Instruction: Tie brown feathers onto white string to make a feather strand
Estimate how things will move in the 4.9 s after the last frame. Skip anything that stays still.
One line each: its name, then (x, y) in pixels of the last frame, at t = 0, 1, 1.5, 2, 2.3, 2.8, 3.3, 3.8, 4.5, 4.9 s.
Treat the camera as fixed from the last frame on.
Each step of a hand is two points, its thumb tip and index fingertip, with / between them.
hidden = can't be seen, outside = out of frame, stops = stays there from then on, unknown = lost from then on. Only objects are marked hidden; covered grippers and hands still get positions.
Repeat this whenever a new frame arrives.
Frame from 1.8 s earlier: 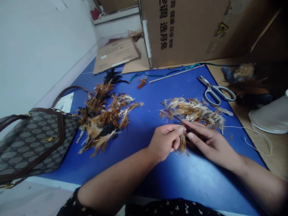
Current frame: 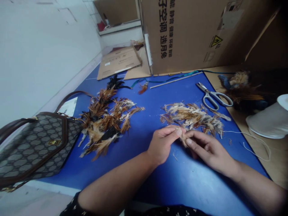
small brown feather bundle: (186, 139) (185, 153) (186, 145) (192, 149) (191, 149) (191, 149) (190, 151) (184, 149) (181, 150) (170, 131)
left hand: (182, 131)/(185, 134) (193, 141)/(193, 147) (186, 135)/(189, 133) (184, 134)/(191, 140) (184, 133)/(189, 137) (184, 133)/(188, 140) (189, 137)/(192, 147) (189, 136)/(190, 148) (188, 138)/(188, 147) (171, 120)/(173, 122)
right hand: (187, 141)/(184, 143) (195, 142)/(182, 136) (188, 140)/(180, 135) (189, 138)/(186, 147) (189, 138)/(185, 147) (188, 138)/(184, 146) (186, 142)/(182, 148) (192, 141)/(183, 130) (190, 144)/(182, 135) (191, 150)/(183, 135)

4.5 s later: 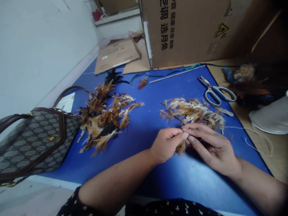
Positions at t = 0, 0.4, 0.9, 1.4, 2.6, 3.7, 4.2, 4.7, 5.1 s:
small brown feather bundle: (182, 146) (170, 127) (164, 123) (182, 139) (195, 146) (175, 129) (173, 129) (169, 128) (172, 129)
left hand: (189, 134)/(189, 143) (171, 115)/(174, 118) (162, 109)/(165, 111) (184, 128)/(188, 130) (193, 138)/(191, 150) (173, 116)/(174, 121) (178, 122)/(178, 124) (172, 118)/(172, 121) (172, 119)/(175, 122)
right hand: (191, 140)/(183, 131) (192, 146)/(185, 131) (176, 165)/(163, 145) (188, 141)/(181, 130) (192, 144)/(190, 154) (195, 133)/(189, 130) (211, 121)/(205, 121) (201, 130)/(199, 133) (204, 127)/(203, 130)

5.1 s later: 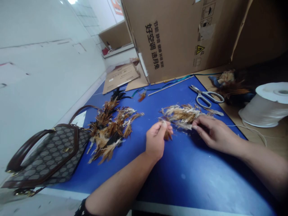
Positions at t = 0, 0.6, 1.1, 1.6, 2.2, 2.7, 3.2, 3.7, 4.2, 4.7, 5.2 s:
small brown feather bundle: (166, 131) (182, 139) (179, 141) (181, 137) (164, 124) (170, 133) (172, 136) (174, 138) (183, 147) (177, 137) (174, 137)
white string piece: (258, 133) (258, 133) (258, 133) (258, 133) (258, 133) (258, 133) (221, 124) (205, 121) (187, 139) (184, 134) (183, 133)
left hand: (165, 122)/(169, 125) (182, 136)/(185, 142) (181, 132)/(182, 141) (179, 131)/(182, 134) (159, 117)/(162, 117) (167, 123)/(171, 130) (171, 126)/(175, 134) (174, 127)/(178, 135) (185, 135)/(186, 143) (179, 131)/(176, 140) (175, 125)/(178, 129)
right hand: (194, 127)/(195, 129) (188, 136)/(188, 137) (191, 136)/(182, 129) (185, 139)/(176, 124) (193, 126)/(188, 125) (218, 111)/(214, 110) (222, 124)/(225, 128) (206, 122)/(209, 123) (187, 141)/(190, 146) (192, 135)/(194, 139) (190, 135)/(191, 139)

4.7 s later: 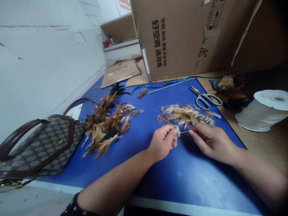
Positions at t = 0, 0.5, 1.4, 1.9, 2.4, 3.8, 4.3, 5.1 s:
small brown feather bundle: (176, 136) (173, 135) (183, 143) (188, 154) (178, 141) (177, 137) (177, 141) (173, 138)
white string piece: (184, 133) (183, 131) (184, 136) (184, 136) (183, 135) (182, 135) (180, 137) (177, 139)
left hand: (178, 129)/(175, 138) (175, 124)/(178, 127) (188, 140)/(182, 148) (190, 151)/(183, 159) (184, 134)/(180, 141) (180, 131)/(179, 140) (184, 131)/(179, 139) (180, 131)/(177, 134)
right hand: (191, 134)/(192, 138) (189, 134)/(189, 138) (189, 139)/(187, 137) (192, 146)/(199, 154) (188, 138)/(190, 144) (185, 142)/(186, 148) (192, 143)/(192, 154) (195, 137)/(200, 151)

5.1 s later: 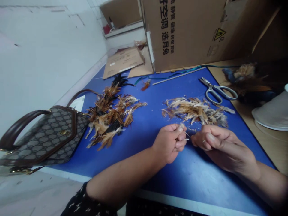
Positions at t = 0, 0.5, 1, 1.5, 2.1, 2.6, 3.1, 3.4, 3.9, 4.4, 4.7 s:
small brown feather bundle: (180, 134) (179, 134) (180, 134) (182, 137) (185, 153) (185, 158) (185, 155) (187, 159) (188, 172) stops
white string piece: (188, 138) (188, 130) (186, 129) (192, 131) (197, 134) (203, 144) (203, 142) (205, 143) (199, 151) (196, 143) (202, 146)
left hand: (188, 127)/(184, 130) (187, 124)/(183, 129) (187, 123)/(185, 127) (190, 130)/(184, 123) (199, 144)/(195, 149) (199, 147)/(192, 154) (202, 143)/(193, 151) (204, 150)/(195, 158) (208, 163)/(195, 166) (197, 163)/(197, 163) (199, 163)/(196, 163)
right hand: (209, 135)/(213, 151) (206, 131)/(208, 145) (188, 140)/(187, 139) (197, 131)/(199, 138) (199, 128)/(201, 131) (210, 124)/(205, 124) (217, 122)/(211, 122) (217, 124)/(211, 123) (204, 131)/(198, 130) (208, 132)/(202, 129) (207, 127)/(203, 124)

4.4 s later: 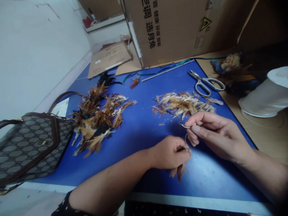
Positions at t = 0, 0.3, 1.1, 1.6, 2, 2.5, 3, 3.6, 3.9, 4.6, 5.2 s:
small brown feather bundle: (180, 168) (179, 169) (179, 171) (182, 169) (183, 175) (184, 178) (176, 158) (174, 145) (174, 144) (176, 139) (175, 140)
white string piece: (186, 139) (191, 141) (187, 146) (184, 139) (179, 138) (190, 147) (182, 132) (179, 127) (179, 124) (179, 126) (172, 127)
left hand: (189, 158)/(188, 158) (190, 158)/(187, 158) (190, 161)/(187, 161) (188, 154)/(181, 154) (192, 159)/(184, 160) (189, 156)/(187, 160) (187, 141)/(183, 149) (184, 128)/(180, 137) (184, 127)/(179, 133) (180, 127)/(181, 130) (179, 131)/(184, 125)
right hand: (196, 126)/(190, 124) (195, 121)/(191, 118) (189, 142)/(188, 148) (185, 135)/(188, 139) (181, 137)/(184, 141) (188, 139)/(184, 136) (191, 131)/(183, 128) (187, 134)/(186, 135) (185, 139)/(182, 139) (182, 128)/(183, 129) (181, 131)/(180, 130)

